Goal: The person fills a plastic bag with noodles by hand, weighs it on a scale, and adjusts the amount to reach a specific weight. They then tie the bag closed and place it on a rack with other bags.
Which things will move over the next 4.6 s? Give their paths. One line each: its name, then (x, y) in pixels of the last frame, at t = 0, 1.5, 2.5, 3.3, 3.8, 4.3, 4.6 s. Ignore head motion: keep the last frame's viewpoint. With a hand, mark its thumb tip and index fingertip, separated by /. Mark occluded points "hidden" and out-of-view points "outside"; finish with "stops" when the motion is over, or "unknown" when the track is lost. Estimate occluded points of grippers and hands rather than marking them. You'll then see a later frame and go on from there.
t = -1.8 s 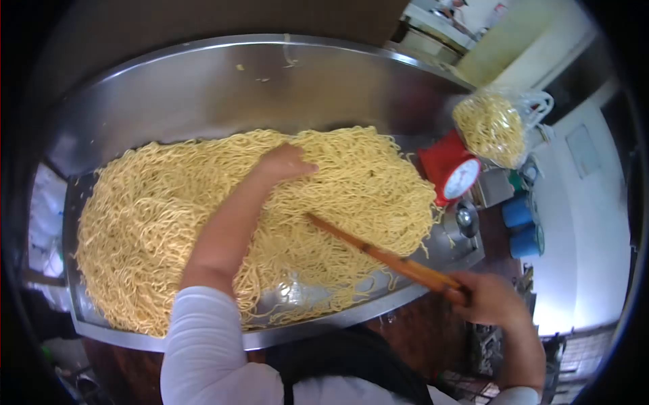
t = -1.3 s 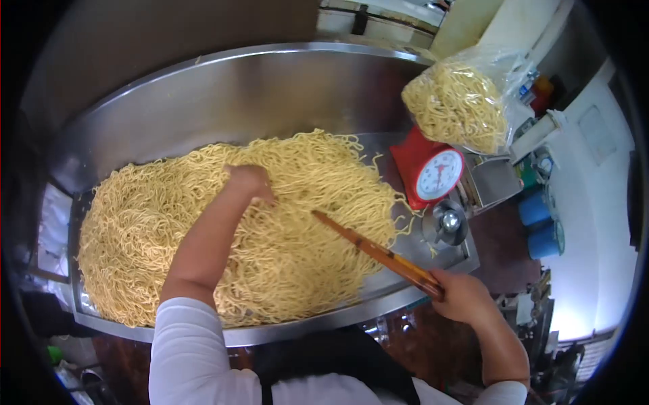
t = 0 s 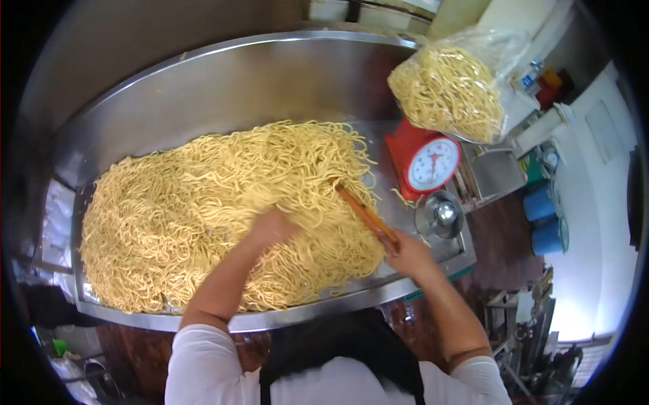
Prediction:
pair of long wooden chopsticks: (367, 216) (404, 233) stops
left hand: (301, 226)/(287, 222) (90, 159)/(84, 161) (188, 144)/(183, 141) (312, 231)/(316, 224) (453, 395)/(473, 374) (430, 343)/(442, 315) (268, 231)/(248, 204)
right hand: (391, 252)/(392, 233) (397, 286)/(403, 273) (397, 310)/(403, 301) (424, 335)/(429, 320) (459, 372)/(463, 365) outside (426, 363)/(426, 360)

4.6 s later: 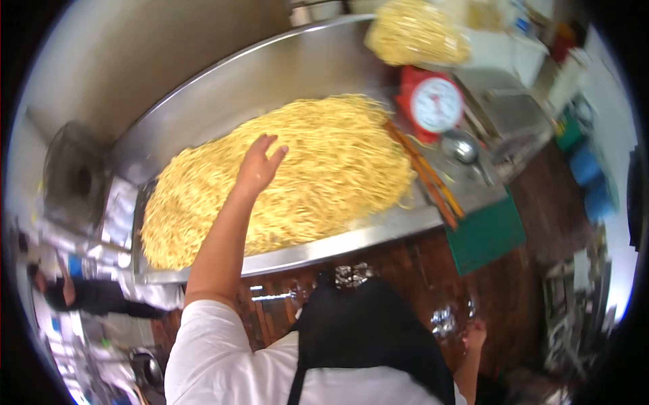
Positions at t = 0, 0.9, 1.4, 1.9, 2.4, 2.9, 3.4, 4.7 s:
handful of yellow noodles: hidden hidden (164, 136) (178, 46) (225, 49) (277, 104) (299, 93) (203, 66)
left hand: (284, 148)/(272, 137) (192, 166)/(189, 161) (144, 106)/(149, 109) outside/(156, 3) outside/(191, 5) (264, 64)/(270, 72) (229, 171)/(230, 166) (232, 140)/(231, 103)
right hand: (473, 324)/(474, 322) (401, 310)/(410, 314) (401, 261)/(412, 258) (231, 98)/(243, 70) (276, 119)/(282, 126) (268, 118)/(270, 98) (290, 77)/(288, 69) (192, 40)/(195, 46)

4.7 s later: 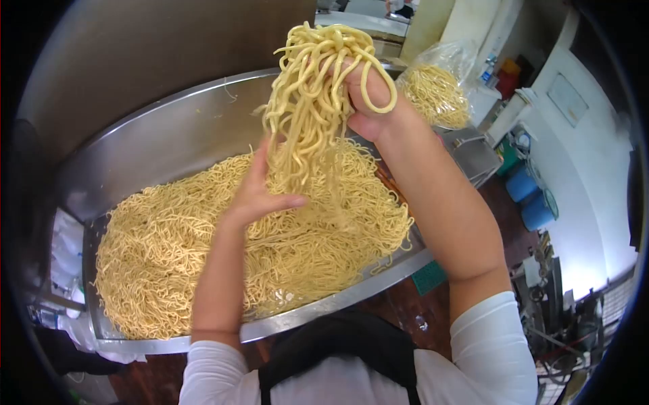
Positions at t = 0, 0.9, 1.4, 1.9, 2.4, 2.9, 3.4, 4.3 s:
handful of yellow noodles: (314, 96) (337, 165) (360, 118) (364, 109) (384, 144) (309, 201) (347, 144) hidden
left hand: (301, 199)/(278, 145) (226, 228)/(226, 231) (150, 255)/(147, 265) (152, 241)/(144, 243) (306, 220)/(305, 219) (299, 177)/(295, 185) (192, 234)/(185, 244) unknown
right hand: (318, 53)/(302, 60) (332, 149)/(331, 142) (355, 98)/(352, 89) (359, 87)/(356, 78) (384, 120)/(378, 109) (296, 189)/(293, 181) (343, 130)/(341, 124) unknown

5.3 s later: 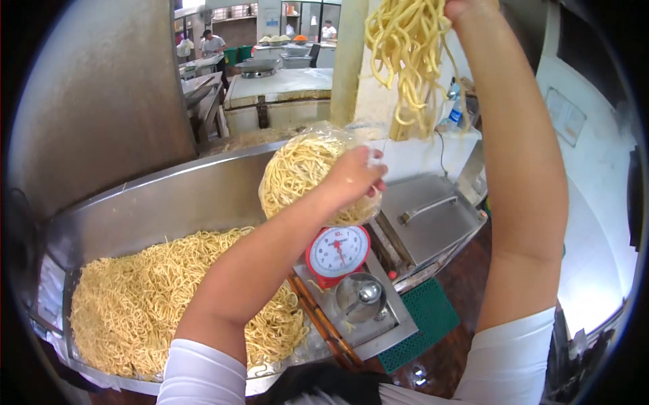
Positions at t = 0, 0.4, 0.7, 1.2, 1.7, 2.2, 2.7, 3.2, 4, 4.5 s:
clear plastic bag of noodles: (314, 177) (313, 172) (306, 173) (318, 173) (334, 193) (329, 201) (310, 193) (324, 186) (330, 199) (254, 286)
handful of yellow noodles: (408, 51) (312, 13) (310, 153) hidden hidden hidden hidden hidden hidden hidden
left hand: (379, 157)/(376, 155) (281, 115)/(287, 116) (277, 99)/(281, 91) (250, 105)/(258, 95) (246, 120)/(255, 111) (251, 129)/(259, 125) (280, 107)/(292, 107) (237, 106)/(257, 109) (272, 118)/(278, 122) unknown
right hand: outside outside (290, 103)/(276, 106) (373, 144)/(380, 135) (366, 159)/(384, 164) (366, 179)/(386, 189) (318, 133)/(330, 136) (393, 118)/(400, 106) (396, 130)/(406, 135) unknown

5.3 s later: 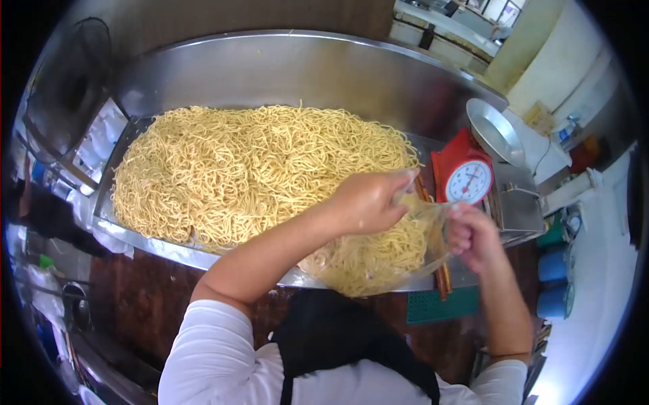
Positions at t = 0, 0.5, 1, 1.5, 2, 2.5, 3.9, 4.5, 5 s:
clear plastic bag of noodles: (373, 248) (388, 262) (395, 271) (382, 261) (372, 254) (376, 256) (368, 254) (378, 257) (368, 256)
left hand: (418, 204)/(422, 163) (416, 267)/(425, 253) (390, 253)/(400, 243) (396, 270)/(392, 267) (325, 296)/(322, 292) (401, 232)/(396, 198) (325, 261)/(333, 260) (395, 251)/(404, 230) (382, 255)/(404, 229)
right hand: (467, 205)/(464, 213) (419, 264)/(424, 256) (405, 247)/(400, 249) (396, 245)/(399, 257) (397, 212)/(408, 223) (392, 297)/(400, 298) (396, 222)/(405, 237) (403, 268)/(407, 258) (397, 246)/(399, 248)

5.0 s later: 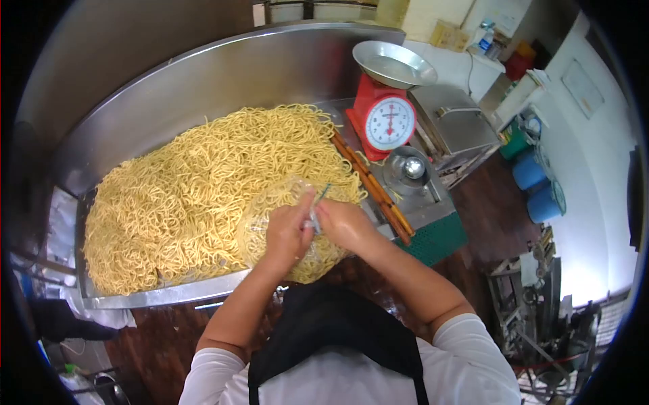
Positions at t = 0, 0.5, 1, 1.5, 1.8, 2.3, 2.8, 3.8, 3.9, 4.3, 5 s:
clear plastic bag of noodles: (292, 231) (290, 229) (296, 233) (276, 247) (285, 241) (302, 234) (289, 235) (286, 237) (288, 236) (290, 233) (292, 229)
left hand: (307, 224)/(313, 191) (305, 226)/(306, 215) (271, 229)/(272, 223) (306, 222)/(296, 195) (307, 230)/(305, 209) (281, 233)/(280, 228) (307, 223)/(305, 207) (310, 241)/(299, 238) (311, 240)/(304, 240) (300, 235)/(302, 240) (234, 267)/(262, 273)
right hand: (317, 210)/(323, 211) (318, 221)/(317, 231) (325, 221)/(337, 223) (303, 225)/(298, 219) (310, 214)/(311, 216) (318, 213)/(322, 213) (311, 222)/(307, 214) (311, 226)/(317, 231) (311, 230)/(318, 235) (303, 214)/(313, 218) (298, 240)/(306, 226)

